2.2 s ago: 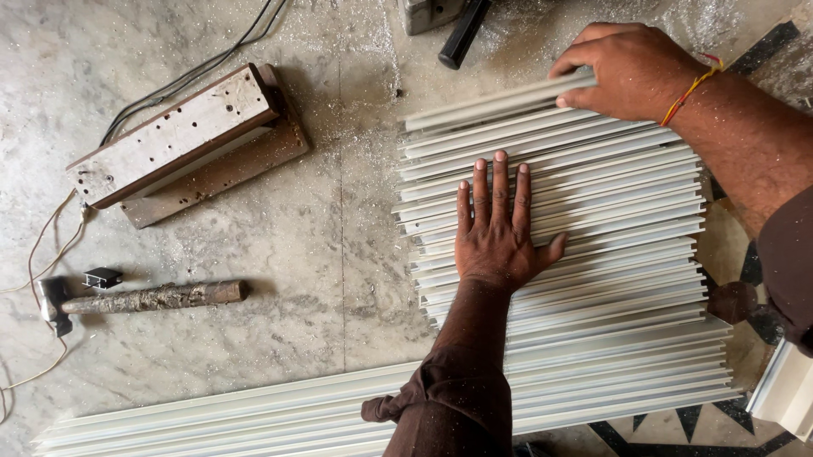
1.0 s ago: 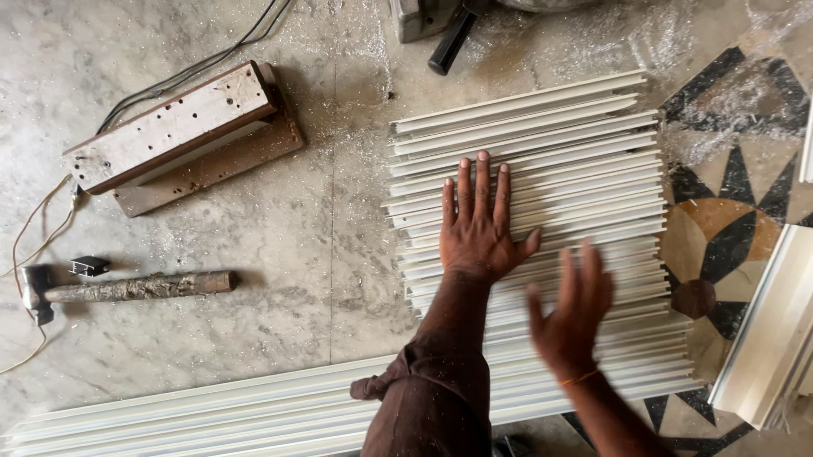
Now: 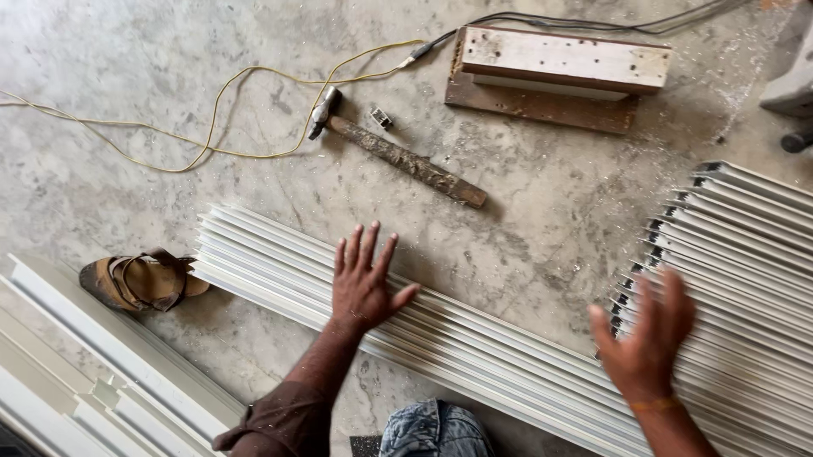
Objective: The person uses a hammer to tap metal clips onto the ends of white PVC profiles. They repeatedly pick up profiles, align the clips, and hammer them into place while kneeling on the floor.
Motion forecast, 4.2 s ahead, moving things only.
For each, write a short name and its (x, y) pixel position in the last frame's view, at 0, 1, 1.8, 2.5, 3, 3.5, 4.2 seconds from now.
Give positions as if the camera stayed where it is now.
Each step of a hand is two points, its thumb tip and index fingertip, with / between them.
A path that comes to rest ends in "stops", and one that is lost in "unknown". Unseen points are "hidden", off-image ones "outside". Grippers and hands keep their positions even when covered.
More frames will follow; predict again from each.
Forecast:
hammer with worn wooden handle: (396, 156) (396, 156) (396, 156) (456, 215) stops
small metal clip: (381, 119) (420, 212) (372, 321) (225, 358) (202, 295) (201, 273) (205, 270)
brown leather sandal: (144, 282) (144, 282) (144, 282) (144, 282) (123, 262) (115, 254) (115, 254)
left hand: (416, 284)/(391, 232) (419, 288)/(396, 237) (390, 342)/(361, 310) (246, 372)/(204, 360) (210, 310)/(195, 291) (215, 277)/(180, 266) (221, 276)/(180, 265)
right hand: (601, 307)/(640, 280) (438, 211)/(426, 211) (439, 215)/(449, 189) (513, 272)/(517, 228) (507, 279)/(523, 230) (501, 271)/(516, 235) (506, 266)/(525, 236)

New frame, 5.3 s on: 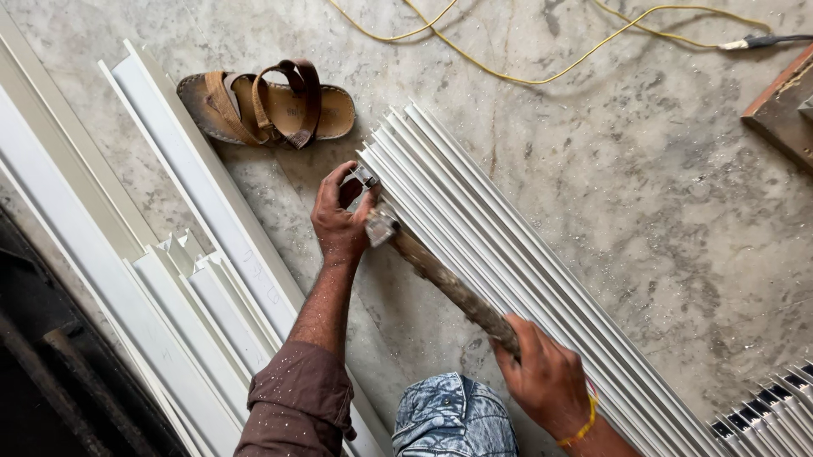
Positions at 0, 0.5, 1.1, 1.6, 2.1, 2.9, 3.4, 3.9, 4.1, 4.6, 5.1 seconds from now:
hammer with worn wooden handle: (445, 282) (418, 249) (484, 239) (478, 241) (473, 241) (463, 228) (489, 211) (493, 211) (492, 213) (488, 212) (475, 213)
small metal clip: (365, 176) (368, 175) (363, 157) (363, 155) (363, 155) (362, 160) (374, 150) stops
left hand: (373, 189)/(350, 162) (369, 188)/(348, 161) (374, 171)/(346, 144) (375, 168)/(350, 143) (374, 167)/(351, 143) (367, 177)/(347, 148) (382, 163)/(359, 131) (385, 158)/(363, 130) stops
right hand: (497, 344)/(510, 318) (466, 310)/(479, 284) (490, 307)/(508, 289) (488, 308)/(505, 289) (486, 308)/(503, 288) (480, 293)/(497, 272) (489, 280)/(503, 270) (491, 281)/(505, 269) (491, 282)/(505, 269) (491, 282)/(505, 268) (485, 283)/(503, 262)

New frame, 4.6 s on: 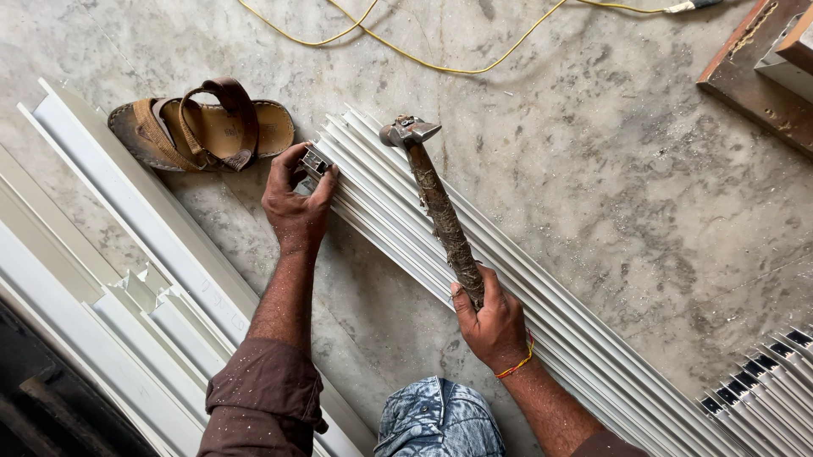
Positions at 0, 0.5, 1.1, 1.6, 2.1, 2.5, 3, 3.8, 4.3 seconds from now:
hammer with worn wooden handle: (442, 216) (432, 217) (382, 229) (441, 197) (441, 198) (440, 200) (432, 200) (454, 203) (460, 194)
small metal clip: (315, 163) (317, 161) (319, 159) (320, 158) (320, 145) (321, 146) (323, 146) (324, 151) (334, 129)
left hand: (332, 167)/(306, 147) (333, 167)/(305, 144) (328, 173)/(310, 147) (329, 164)/(299, 138) (336, 154)/(291, 125) (331, 160)/(301, 133) (332, 159)/(303, 133) (331, 166)/(301, 136) (344, 143)/(313, 116)
right hand: (455, 286)/(470, 269) (450, 288)/(467, 263) (429, 287)/(443, 261) (456, 270)/(475, 249) (455, 270)/(475, 248) (456, 271)/(473, 251) (454, 271)/(471, 248) (466, 275)/(482, 254) (469, 269)/(485, 252)

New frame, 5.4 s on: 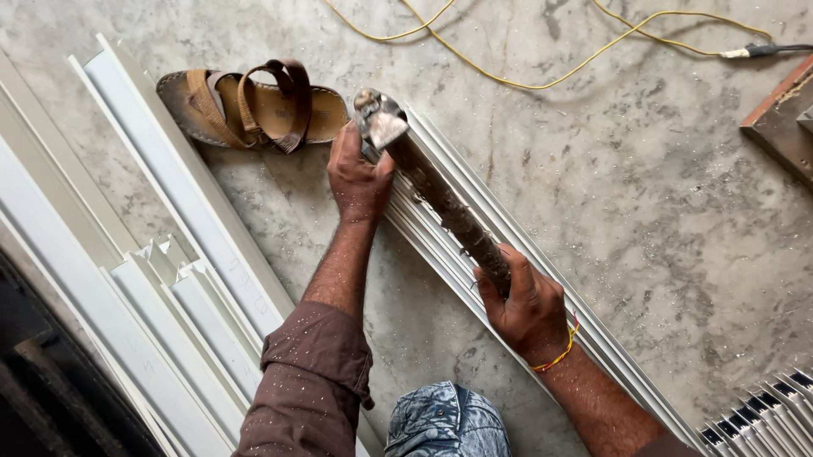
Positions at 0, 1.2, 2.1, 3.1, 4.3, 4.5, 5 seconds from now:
hammer with worn wooden handle: (442, 203) (511, 210) (507, 211) (481, 187) (664, 404) outside outside
small metal clip: hidden (406, 117) (405, 114) (407, 116) outside (656, 442) (753, 438)
left hand: (387, 144)/(369, 114) (416, 136)/(394, 90) (419, 131)/(398, 90) (417, 133)/(399, 93) outside/(577, 430) outside/(659, 419) (756, 456)/(760, 419)
right hand: (481, 268)/(500, 245) (512, 282)/(525, 266) (512, 283)/(525, 266) (516, 266)/(533, 240) outside outside outside

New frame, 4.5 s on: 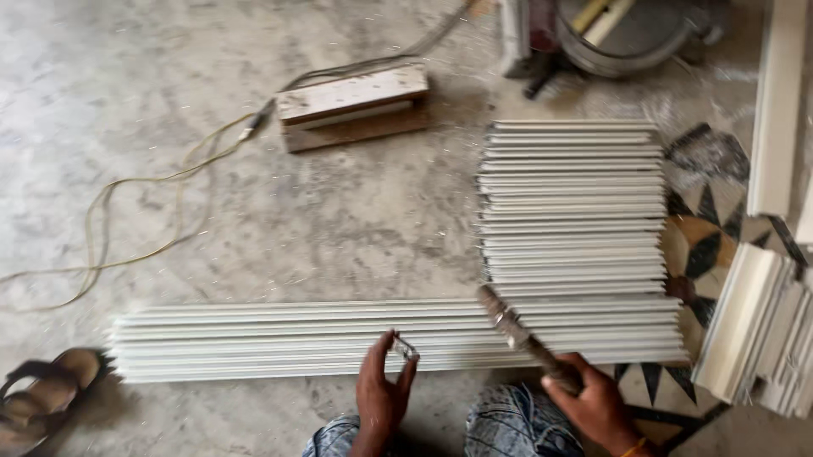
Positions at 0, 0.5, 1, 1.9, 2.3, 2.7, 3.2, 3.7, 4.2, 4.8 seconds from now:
hammer with worn wooden handle: (527, 340) (597, 304) (597, 319) outside (719, 445) (709, 439) (687, 429) (690, 442) (702, 446) (684, 436)
small metal clip: (404, 347) (469, 281) (530, 320) (678, 376) (698, 358) (696, 359) (689, 358) stops
left hand: (415, 359)/(390, 334) (483, 289)/(461, 268) (537, 336)/(522, 301) (668, 383)/(685, 360) (695, 363)/(697, 347) (696, 364)/(697, 348) (687, 362)/(688, 347) (682, 363)/(682, 351) (693, 357)/(697, 343) (687, 354)/(693, 342)
right hand: (547, 378)/(557, 364) (599, 349)/(603, 353) (589, 356)/(586, 361) outside outside outside outside outside stops

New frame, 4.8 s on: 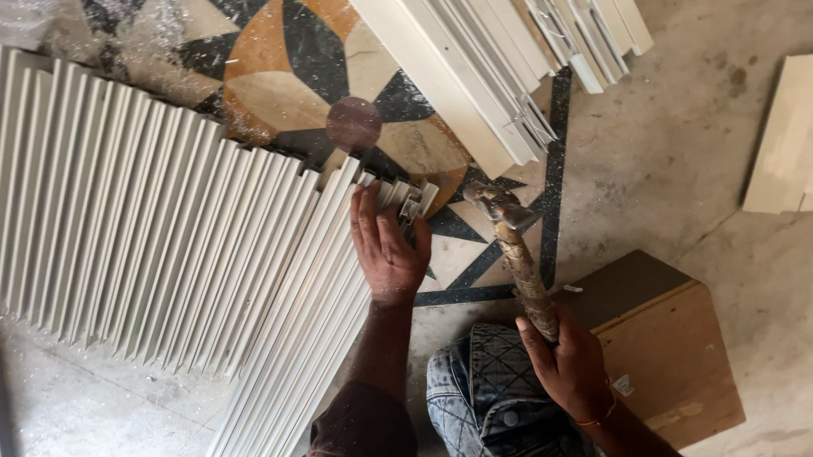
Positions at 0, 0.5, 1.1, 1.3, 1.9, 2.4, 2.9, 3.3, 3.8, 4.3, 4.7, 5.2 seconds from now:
hammer with worn wooden handle: (518, 264) (511, 246) (503, 232) (495, 226) (491, 228) (543, 218) (536, 223) (526, 223) (512, 226) (496, 226) (479, 223) (480, 224)
small metal clip: (410, 209) (409, 206) (412, 205) (404, 210) (404, 208) (402, 208) (400, 202) (397, 199) (397, 199) (397, 198) (389, 196) (392, 204)
left hand: (410, 212)/(392, 201) (412, 210)/(396, 198) (414, 210)/(396, 199) (414, 210)/(396, 199) (413, 210)/(396, 198) (408, 209)/(387, 197) (400, 207)/(382, 194) stops
right hand: (521, 322)/(536, 314) (539, 310)/(551, 301) (556, 262)/(565, 237) (545, 253)/(557, 228) (543, 259)/(553, 234) (571, 257)/(587, 234) (566, 262)/(583, 241) (558, 258)/(571, 238) (549, 260)/(561, 240) (538, 258)/(550, 238) (529, 258)/(541, 236) (527, 260)/(538, 237)

